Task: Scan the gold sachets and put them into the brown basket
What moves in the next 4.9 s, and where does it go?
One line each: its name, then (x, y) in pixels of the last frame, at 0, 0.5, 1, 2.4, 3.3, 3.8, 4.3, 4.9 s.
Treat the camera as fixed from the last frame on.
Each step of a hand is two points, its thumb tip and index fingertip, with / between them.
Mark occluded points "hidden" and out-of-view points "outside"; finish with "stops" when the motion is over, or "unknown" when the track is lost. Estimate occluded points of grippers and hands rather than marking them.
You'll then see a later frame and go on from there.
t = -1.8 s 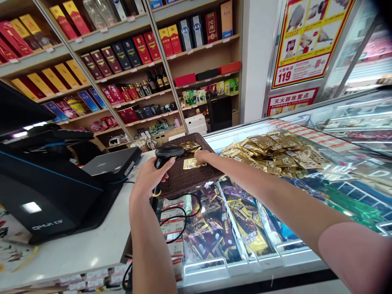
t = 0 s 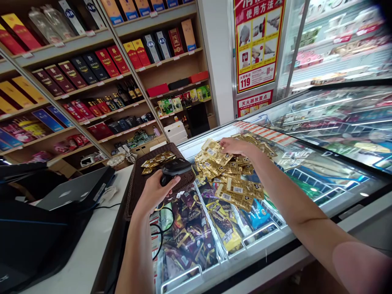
black handheld barcode scanner: (174, 169) (166, 169) (130, 175) (129, 175) (168, 169) (169, 169) (167, 168) (134, 173)
gold sachet: hidden hidden hidden (170, 177) (199, 158) (215, 142) hidden hidden
left hand: (181, 178)/(175, 180) (174, 177)/(167, 180) (140, 179)/(134, 187) (138, 179)/(134, 187) (176, 178)/(170, 180) (175, 178)/(169, 181) (173, 176)/(168, 180) (144, 176)/(139, 183)
right hand: (222, 153)/(220, 149) (238, 161)/(233, 156) (199, 159)/(198, 159) (166, 170)/(164, 173) (208, 160)/(204, 157) (224, 146)/(220, 144) (236, 142)/(234, 143) (183, 160)/(181, 158)

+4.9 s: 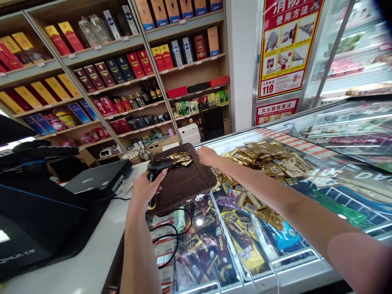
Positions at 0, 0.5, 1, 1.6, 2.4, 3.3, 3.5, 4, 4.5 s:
black handheld barcode scanner: (159, 166) (150, 167) (157, 165) (179, 162) (187, 164) (175, 163) (154, 165) (151, 169) (152, 168)
gold sachet: hidden (177, 160) (182, 164) (205, 160) (211, 161) hidden hidden hidden hidden
left hand: (169, 170)/(161, 177) (159, 171)/(153, 182) (166, 171)/(160, 179) (186, 169)/(180, 173) (193, 172)/(187, 175) (181, 169)/(176, 174) (162, 169)/(157, 172) (158, 172)/(155, 177) (159, 171)/(157, 176)
right hand: (203, 160)/(201, 158) (180, 163)/(181, 157) (184, 167)/(183, 162) (206, 159)/(209, 162) (214, 160)/(216, 163) (246, 156)/(246, 153) (217, 157)/(219, 155) (179, 169)/(168, 159) (182, 163)/(181, 156)

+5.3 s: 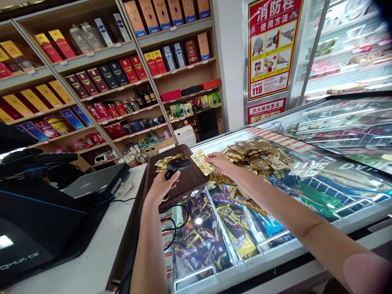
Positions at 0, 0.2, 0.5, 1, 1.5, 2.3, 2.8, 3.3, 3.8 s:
black handheld barcode scanner: (177, 166) (179, 165) (179, 165) (181, 165) (181, 165) (148, 171) (148, 172) (160, 167) (172, 164)
gold sachet: (202, 162) (205, 162) (206, 163) (207, 162) (211, 158) hidden hidden hidden hidden
gold sachet: hidden hidden hidden hidden hidden (179, 162) (179, 165) (201, 161) (212, 164)
left hand: (182, 171)/(178, 176) (184, 171)/(180, 176) (183, 171)/(179, 176) (186, 172)/(181, 178) (186, 172)/(181, 178) (156, 173)/(153, 181) (154, 175)/(154, 182) (166, 171)/(164, 177) (177, 171)/(174, 177)
right hand: (204, 160)/(207, 159) (207, 162)/(209, 160) (208, 162)/(210, 160) (209, 161)/(211, 159) (214, 156)/(215, 154) (196, 157)/(195, 156) (179, 164)/(178, 166) (202, 153)/(202, 155) (210, 155)/(211, 158)

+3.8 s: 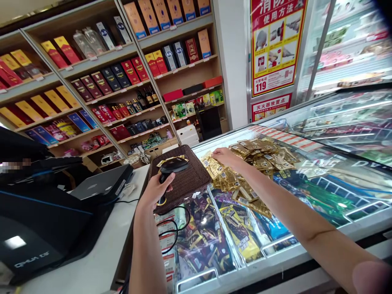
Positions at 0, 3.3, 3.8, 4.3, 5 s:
black handheld barcode scanner: (172, 167) (145, 179) (145, 177) (147, 176) (163, 169)
gold sachet: hidden (178, 167) (184, 168) (191, 165) (207, 159)
left hand: (177, 173)/(174, 179) (151, 182)/(150, 187) (150, 181)/(150, 188) (153, 180)/(152, 186) (167, 176)/(166, 181)
right hand: (211, 156)/(212, 159) (182, 165)/(181, 162) (184, 172)/(177, 165) unknown

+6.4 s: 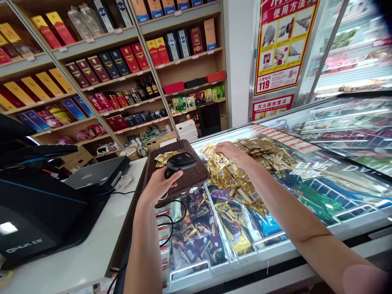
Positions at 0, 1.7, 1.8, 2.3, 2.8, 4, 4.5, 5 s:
black handheld barcode scanner: (179, 163) (139, 170) (144, 169) (174, 166) (186, 169) (146, 173) (142, 173) (141, 175)
gold sachet: hidden hidden (173, 165) (210, 168) (218, 166) hidden hidden hidden
left hand: (184, 171)/(177, 177) (146, 173)/(145, 180) (149, 173)/(147, 179) (177, 173)/(173, 177) (190, 177)/(186, 179) (152, 177)/(148, 183) (146, 179)/(145, 184) (147, 178)/(146, 183)

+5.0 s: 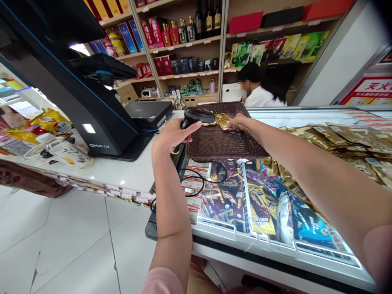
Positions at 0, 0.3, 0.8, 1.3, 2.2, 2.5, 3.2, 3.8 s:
black handheld barcode scanner: (197, 116) (206, 118) (243, 119) (260, 134) (196, 111) (197, 111) (200, 111) (229, 115)
gold sachet: (231, 123) (231, 125) (289, 144) (300, 155) hidden hidden hidden hidden
gold sachet: hidden hidden hidden hidden (230, 116) (220, 116) (228, 121) (281, 134)
left hand: (204, 122)/(197, 129) (213, 125)/(203, 130) (249, 131)/(234, 136) (264, 147)/(247, 147) (206, 117)/(195, 125) (204, 118)/(196, 126) (208, 119)/(198, 127) (234, 125)/(220, 132)

